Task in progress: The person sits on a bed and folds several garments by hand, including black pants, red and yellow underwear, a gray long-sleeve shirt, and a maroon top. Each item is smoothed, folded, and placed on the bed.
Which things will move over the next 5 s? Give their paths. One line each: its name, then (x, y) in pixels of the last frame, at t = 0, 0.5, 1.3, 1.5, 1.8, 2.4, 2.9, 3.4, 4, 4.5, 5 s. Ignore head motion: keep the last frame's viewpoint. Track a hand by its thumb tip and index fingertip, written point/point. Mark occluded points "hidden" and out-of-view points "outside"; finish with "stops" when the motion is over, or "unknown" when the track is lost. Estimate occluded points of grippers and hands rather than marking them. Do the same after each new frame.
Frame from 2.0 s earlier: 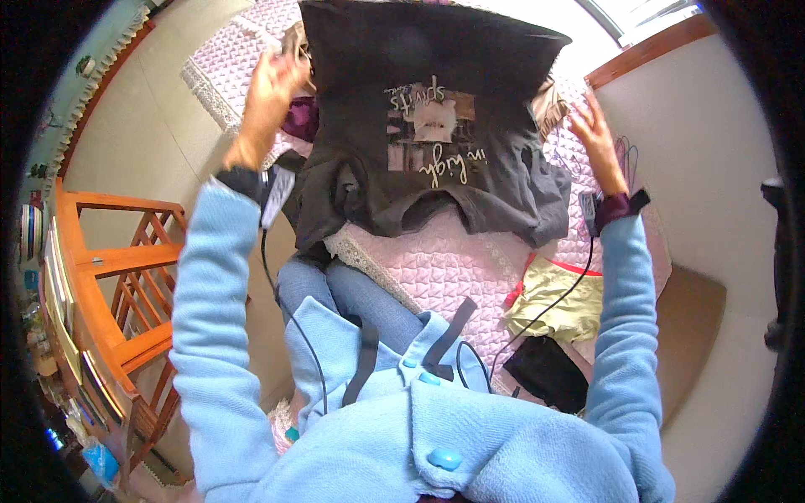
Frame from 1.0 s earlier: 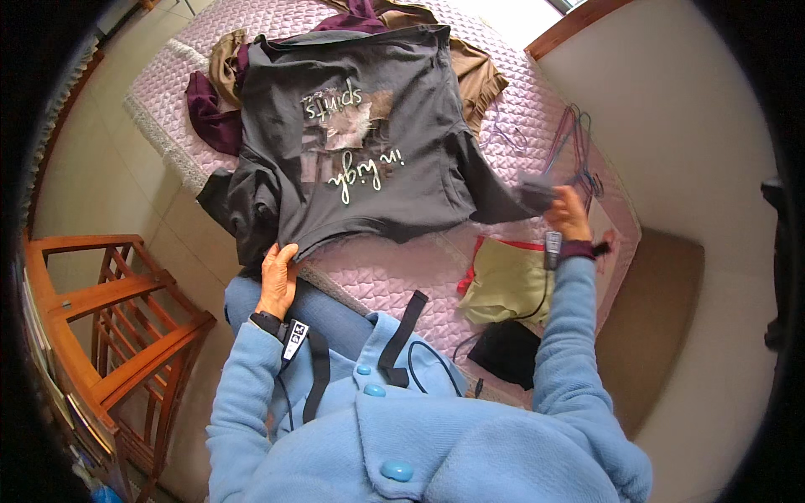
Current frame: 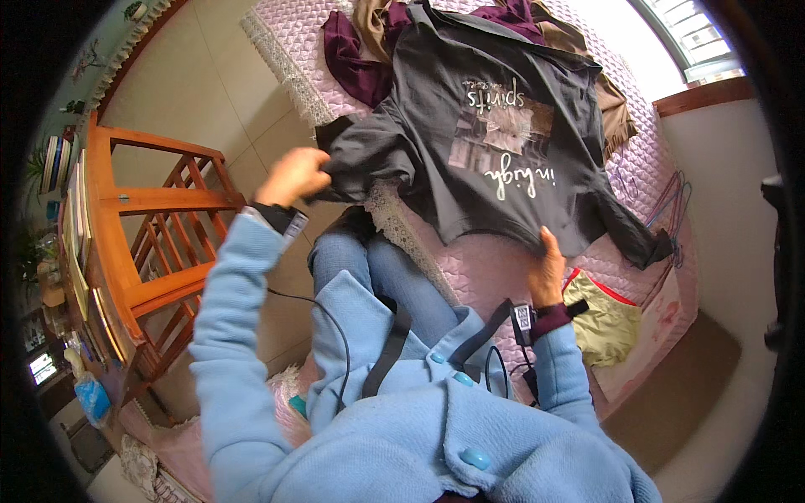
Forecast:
gray long-sleeve printed shirt: (501, 138) (502, 144) (502, 146) (503, 148) (503, 140) (504, 152) (489, 192) (475, 221) (475, 215) (479, 218) (510, 212)
left hand: (317, 172)/(320, 163) (384, 136)/(366, 136) (393, 209)/(401, 207) (403, 204)/(417, 206) (405, 196)/(418, 198) (389, 159)/(366, 167) (339, 226)/(336, 234) (385, 133)/(397, 117) (367, 117)/(364, 106) (336, 85)/(349, 70) (317, 71)/(321, 61)
right hand: (547, 232)/(543, 228) (553, 254)/(551, 246) (571, 243)/(565, 246) (501, 260)/(517, 262) (534, 228)/(548, 233) (547, 269)/(572, 255) (549, 326)/(549, 316) (594, 161)/(591, 154) (618, 174)/(618, 167) (656, 179)/(660, 165) (661, 176)/(661, 176)

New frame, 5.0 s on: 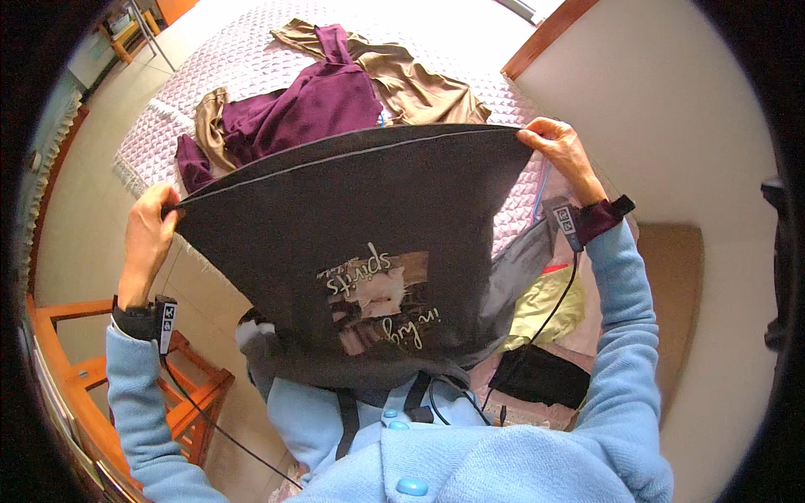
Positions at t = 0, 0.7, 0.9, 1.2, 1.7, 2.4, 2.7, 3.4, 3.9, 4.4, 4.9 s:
gray long-sleeve printed shirt: (375, 262) (340, 205) (335, 217) (347, 225) (345, 218) (350, 219) (340, 221) (350, 221) stops
left hand: (171, 212)/(169, 202) (201, 107)/(183, 102) (231, 143)/(216, 130) (354, 345)/(333, 328) (341, 328)/(344, 319) (444, 300)/(450, 285) (454, 295)/(445, 253) (460, 315)/(464, 280) (460, 312)/(466, 269) (395, 255)/(411, 234) (283, 258)/(323, 257)
right hand: (521, 137)/(523, 137) (469, 71)/(478, 64) (429, 122)/(431, 99) (439, 309)/(447, 296) (445, 308)/(439, 302) (579, 225)/(572, 234) (541, 226)/(556, 235) (572, 186)/(564, 198) (548, 172)/(544, 165) (528, 207)/(533, 191) (487, 260)/(482, 248)

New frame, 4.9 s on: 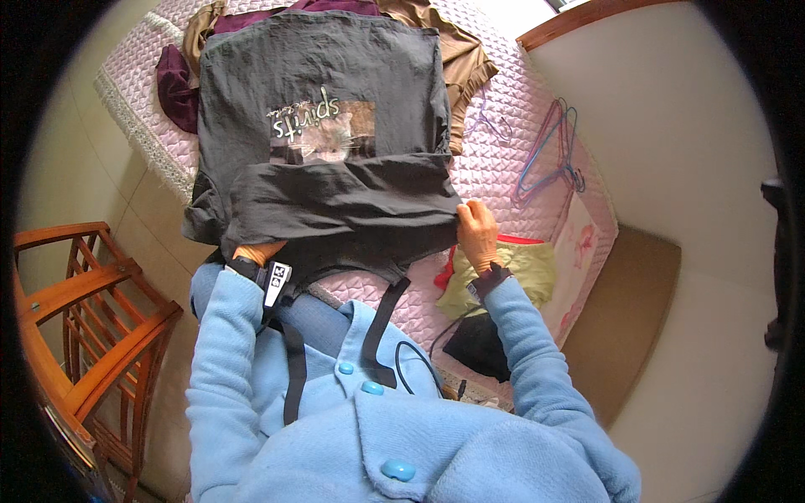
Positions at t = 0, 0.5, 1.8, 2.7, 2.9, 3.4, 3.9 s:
gray long-sleeve printed shirt: (324, 151) (324, 164) (324, 157) (328, 158) (345, 167) (332, 163) (323, 165)
left hand: (247, 187)/(290, 190) (259, 223)/(245, 222) (250, 205)/(238, 205) (439, 140)/(436, 127) (348, 136)/(348, 114) (266, 199)/(258, 189) (244, 217)/(232, 185)
right hand: (463, 221)/(460, 208) (457, 158)/(441, 146) (457, 230)/(466, 208) (469, 236)/(476, 232) (480, 218)/(482, 203) (441, 148)/(445, 140) (388, 205)/(386, 171)

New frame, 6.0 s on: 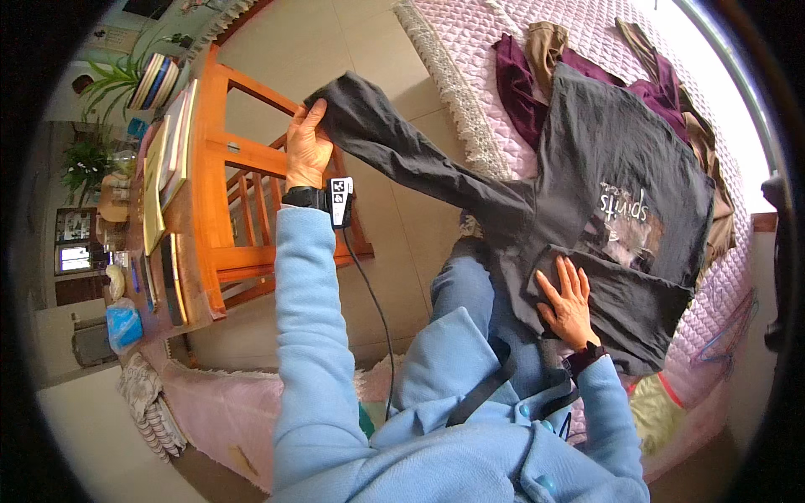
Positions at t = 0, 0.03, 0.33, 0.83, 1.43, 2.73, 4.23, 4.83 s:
gray long-sleeve printed shirt: (604, 226) (605, 225) (608, 228) (613, 234) (620, 238) (605, 242) (590, 343) (599, 252)
left hand: (318, 103)/(315, 94) (317, 101)/(310, 92) (284, 113)/(271, 112) (292, 125)/(295, 116) (537, 266)/(542, 234) (542, 239)/(566, 212) (465, 316)/(482, 293) (511, 249)/(499, 241)
right hand: (543, 306)/(540, 273) (543, 306)/(541, 273) (543, 306)/(540, 273) (541, 304)/(539, 271) (684, 324)/(671, 302) (644, 299)/(661, 273) (678, 404)/(681, 385) (665, 317)/(663, 320)

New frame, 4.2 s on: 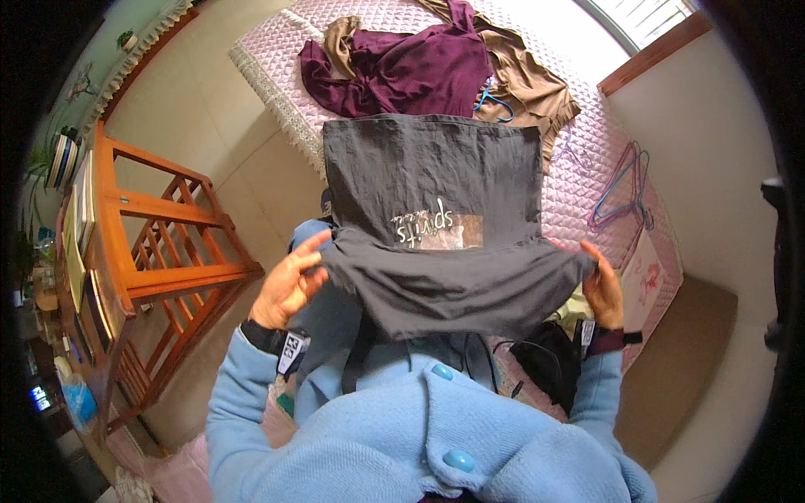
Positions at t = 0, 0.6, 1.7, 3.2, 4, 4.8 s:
gray long-sleeve printed shirt: (440, 233) (428, 160) (411, 155) (403, 141) (440, 156) (434, 155)
left hand: (312, 255)/(323, 234) (351, 202)/(343, 202) (328, 170)/(327, 184) (350, 138)/(344, 133) (339, 197)/(322, 193) (330, 168)/(332, 153)
right hand: (592, 256)/(583, 240) (535, 198)/(537, 204) (536, 160)/(546, 143) (413, 127)/(413, 105) (533, 167)/(539, 162) (387, 170)/(403, 147)

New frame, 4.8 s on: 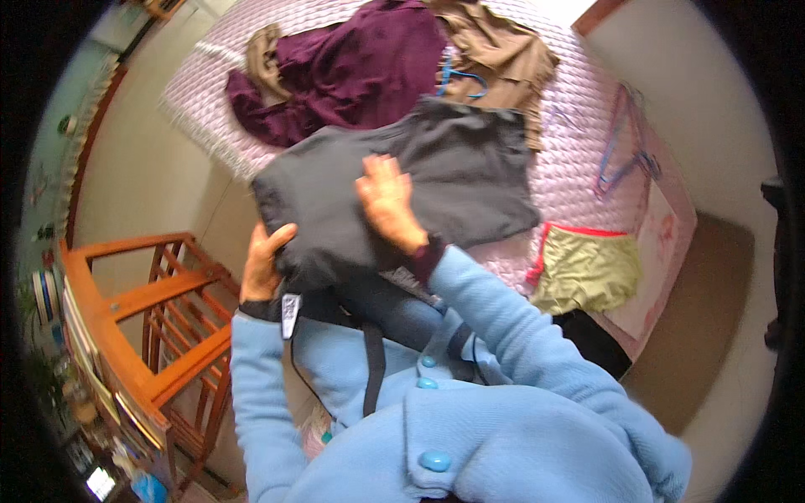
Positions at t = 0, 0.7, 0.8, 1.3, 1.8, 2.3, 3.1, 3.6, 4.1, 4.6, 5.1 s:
gray long-sleeve printed shirt: (402, 182) (460, 181) (457, 184) (474, 191) (470, 199) (406, 261) (613, 315) (591, 351) stops
maroon top: (358, 69) (358, 69) (358, 69) (358, 69) (358, 69) (358, 69) (358, 69) (358, 69) (385, 91) (433, 173) (573, 20)
blue clothes hanger: (450, 74) (450, 74) (450, 74) (450, 74) (450, 74) (450, 74) (450, 74) (450, 74) (666, 49) hidden hidden
left hand: (292, 227)/(291, 201) (446, 275)/(434, 221) (441, 282)/(442, 235) (408, 241)/(386, 227) (402, 212)/(405, 207) (342, 291)/(344, 268) (480, 282)/(475, 248) (325, 271)/(329, 261) (315, 229)/(290, 202) (141, 203)/(63, 163) (349, 215)/(365, 205)
right hand: (358, 193)/(368, 161) (500, 195)/(504, 181) (503, 194)/(501, 184) (534, 213)/(540, 211) (501, 238)/(453, 232) (454, 247)/(433, 249) (603, 349)/(616, 331) (435, 85)/(440, 88) (599, 69)/(478, 29) (774, 325)/(714, 298) unknown

